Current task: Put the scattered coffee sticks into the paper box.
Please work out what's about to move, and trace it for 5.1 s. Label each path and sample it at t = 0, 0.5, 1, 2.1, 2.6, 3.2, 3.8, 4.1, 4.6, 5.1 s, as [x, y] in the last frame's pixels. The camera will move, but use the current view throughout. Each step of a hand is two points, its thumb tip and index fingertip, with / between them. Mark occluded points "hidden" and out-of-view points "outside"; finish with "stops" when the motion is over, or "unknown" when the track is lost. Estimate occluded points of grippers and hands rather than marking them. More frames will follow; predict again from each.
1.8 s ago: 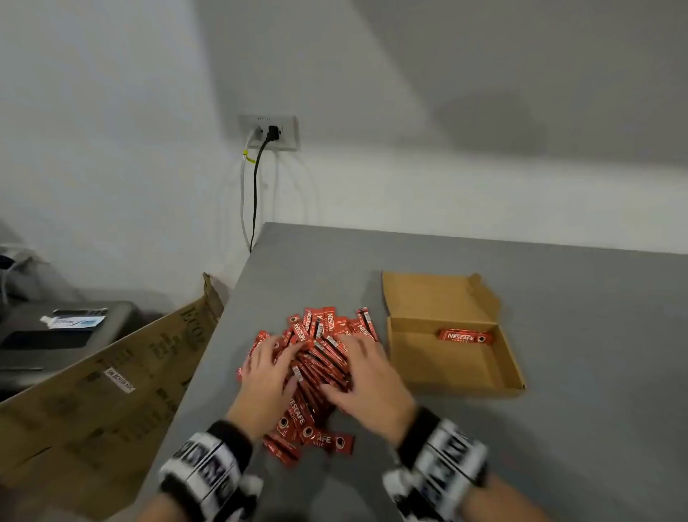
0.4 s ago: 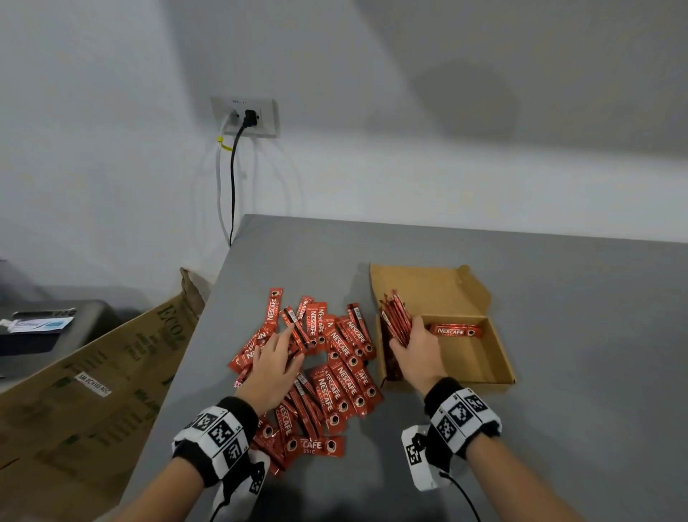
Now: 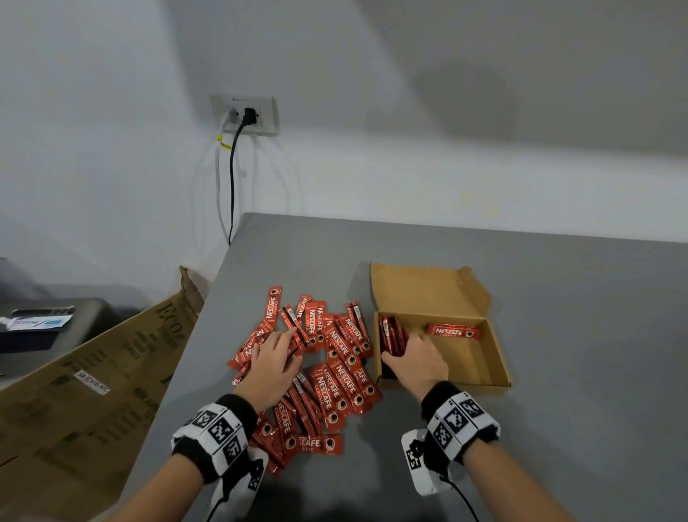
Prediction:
bunch of red coffee sticks: [392, 339] [422, 359] [422, 359] [422, 359] [422, 359] [422, 359] [422, 359] [422, 359] hidden hidden
bunch of red coffee sticks: [335, 328] [326, 326] [307, 323] [389, 313] [392, 329] [392, 329] [392, 329] [392, 329] hidden hidden
bunch of red coffee sticks: [344, 385] [344, 385] [344, 385] [344, 385] [344, 385] [344, 385] [324, 390] [332, 365] [387, 289] [398, 319]
few red coffee sticks: [273, 305] [273, 305] [273, 305] [273, 305] [273, 305] [273, 305] [304, 308] [303, 303] [304, 289] [355, 294]
left hand: [299, 351]/[295, 324] [283, 326]/[275, 303] [279, 344]/[272, 322] [292, 345]/[289, 321] [294, 348]/[290, 322] [298, 336]/[292, 319] [296, 316]/[293, 300] [290, 311]/[290, 303] [297, 300]/[296, 294] [346, 308]/[343, 278]
right hand: [383, 349]/[402, 343] [330, 331]/[339, 309] [301, 346]/[341, 307] [385, 338]/[400, 327] [401, 312]/[411, 313] [421, 325]/[418, 326] [309, 422]/[341, 344] [331, 379]/[334, 355] [380, 309]/[386, 292] [395, 332]/[408, 310]

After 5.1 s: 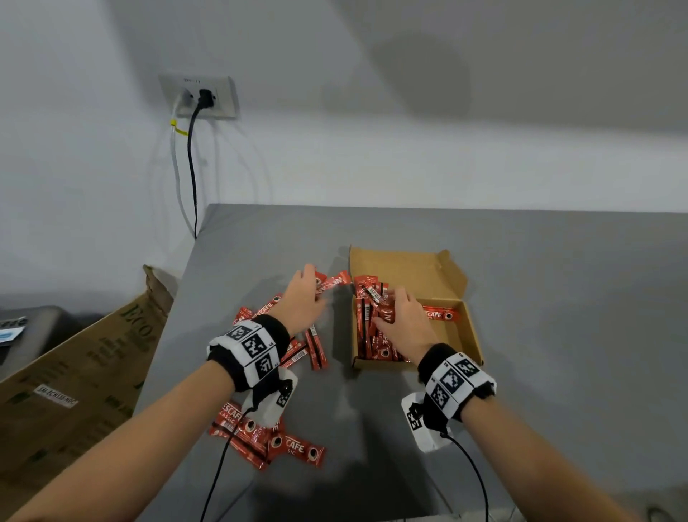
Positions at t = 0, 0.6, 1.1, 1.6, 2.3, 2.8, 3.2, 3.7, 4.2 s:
few red coffee sticks: [331, 282] [373, 286] [380, 295] [381, 284] [377, 310] hidden hidden hidden hidden
bunch of red coffee sticks: [263, 317] [263, 317] [263, 317] [263, 317] [263, 317] [278, 332] [294, 311] [292, 307] [329, 263]
bunch of red coffee sticks: [286, 444] [286, 444] [286, 444] [286, 444] [286, 444] [285, 434] [278, 370] [305, 353] [397, 315]
left hand: [324, 296]/[319, 266] [381, 309]/[387, 283] [360, 306]/[368, 289] [381, 292]/[377, 282] [355, 293]/[345, 284] [301, 340]/[286, 287] [292, 337]/[295, 316] [281, 326]/[293, 300] [313, 278]/[324, 251]
right hand: [374, 316]/[385, 293] [405, 319]/[399, 290] [395, 331]/[392, 312] [385, 322]/[385, 319] [411, 316]/[409, 317] [274, 454]/[253, 397] [301, 385]/[276, 368] [311, 353]/[301, 347] [396, 328]/[396, 305]

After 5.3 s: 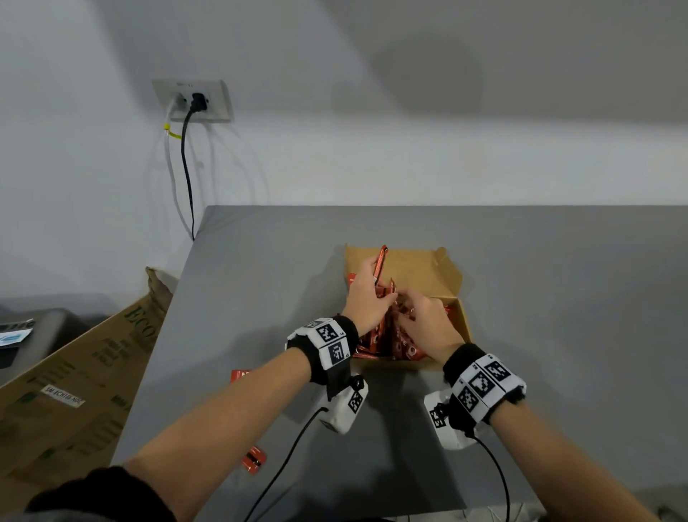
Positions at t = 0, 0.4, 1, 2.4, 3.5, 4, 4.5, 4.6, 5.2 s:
small bunch of red coffee sticks: [296, 327] [296, 327] [296, 327] [280, 349] [341, 276] [398, 285] [410, 288] [407, 289] [402, 324]
left hand: [396, 292]/[382, 256] [384, 286]/[379, 257] [287, 322]/[292, 319] [274, 369]/[279, 346] [331, 286]/[326, 285] [390, 296]/[388, 290] [403, 305]/[398, 287] [397, 302]/[394, 286] [349, 288]/[343, 269]
right hand: [398, 313]/[395, 291] [402, 305]/[397, 296] [345, 313]/[336, 309] [304, 343]/[297, 329] [371, 289]/[364, 269] [406, 302]/[402, 293] [423, 269]/[421, 282] [419, 277]/[418, 281] [456, 297]/[461, 289]

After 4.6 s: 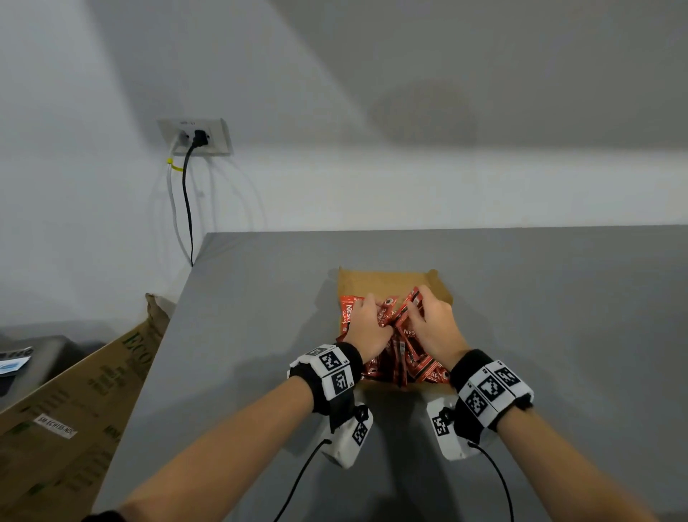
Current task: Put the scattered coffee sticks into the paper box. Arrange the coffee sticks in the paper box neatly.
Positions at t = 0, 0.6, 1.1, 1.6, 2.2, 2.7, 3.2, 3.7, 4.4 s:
brown paper box: [398, 328] [398, 330] [328, 332] stops
small bunch of red coffee sticks: [398, 310] [394, 345] hidden hidden hidden hidden hidden hidden hidden
red Nescafe coffee stick: [392, 312] [392, 312] [392, 312] [392, 312] [392, 312] [329, 275] [380, 314] [363, 329] [370, 325]
left hand: [388, 324]/[385, 307] [341, 310]/[335, 291] [281, 331]/[279, 318] [326, 378]/[311, 310] [301, 311]/[297, 290] [319, 312]/[324, 302] [353, 354]/[354, 337] [345, 362]/[353, 346] [344, 350]/[354, 345]
right hand: [409, 298]/[407, 302] [446, 317]/[452, 310] [387, 330]/[374, 321] [361, 363]/[369, 359] [355, 304]/[361, 305] [328, 287]/[334, 286] [385, 323]/[381, 322] [372, 328]/[365, 328] [368, 332]/[372, 333]

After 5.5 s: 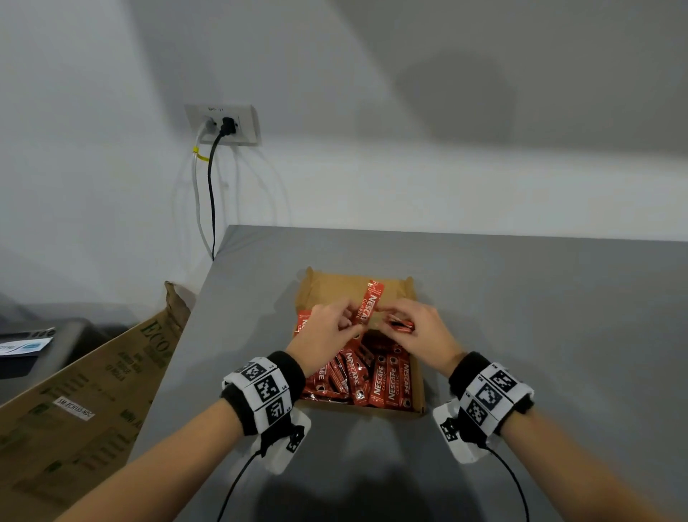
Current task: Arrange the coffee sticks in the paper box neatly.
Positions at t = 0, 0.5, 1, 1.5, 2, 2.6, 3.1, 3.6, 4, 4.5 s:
red Nescafe coffee stick: [400, 322] [415, 322] [379, 338] [392, 344] [406, 313] [412, 321] [401, 318] [421, 340] [420, 319] [385, 350]
red Nescafe coffee stick: [368, 302] [391, 317] [368, 346] [370, 346] [401, 316] [389, 327] [392, 345] [387, 354] [386, 321] hidden
left hand: [367, 325]/[366, 313] [386, 387]/[392, 354] [379, 393]/[382, 358] stops
right hand: [374, 326]/[371, 313] [402, 329]/[403, 336] [392, 338]/[390, 339] [399, 342]/[398, 342] [399, 325]/[398, 307] [390, 325]/[390, 325] [396, 325]/[383, 309] [400, 346]/[409, 344] [398, 329]/[400, 323] [390, 348]/[391, 352]

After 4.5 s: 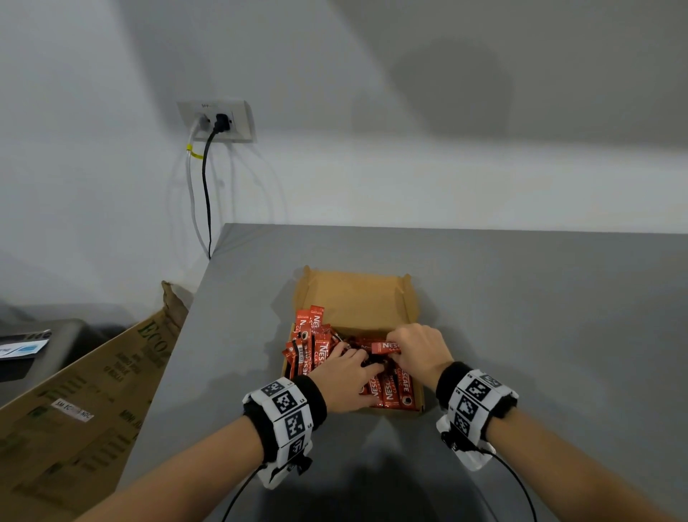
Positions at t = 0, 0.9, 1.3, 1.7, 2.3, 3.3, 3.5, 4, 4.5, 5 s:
red Nescafe coffee stick: [385, 348] [389, 342] [392, 341] [401, 321] [393, 303] [384, 312] [390, 315] [381, 355] hidden hidden
right hand: [389, 345]/[391, 349] [392, 343]/[391, 339] [397, 343]/[397, 341] [392, 335]/[387, 322] [395, 303]/[387, 314] [400, 324]/[388, 306] [392, 332]/[391, 321] [388, 345]/[387, 353] [384, 344]/[378, 346] [391, 353]/[388, 344]

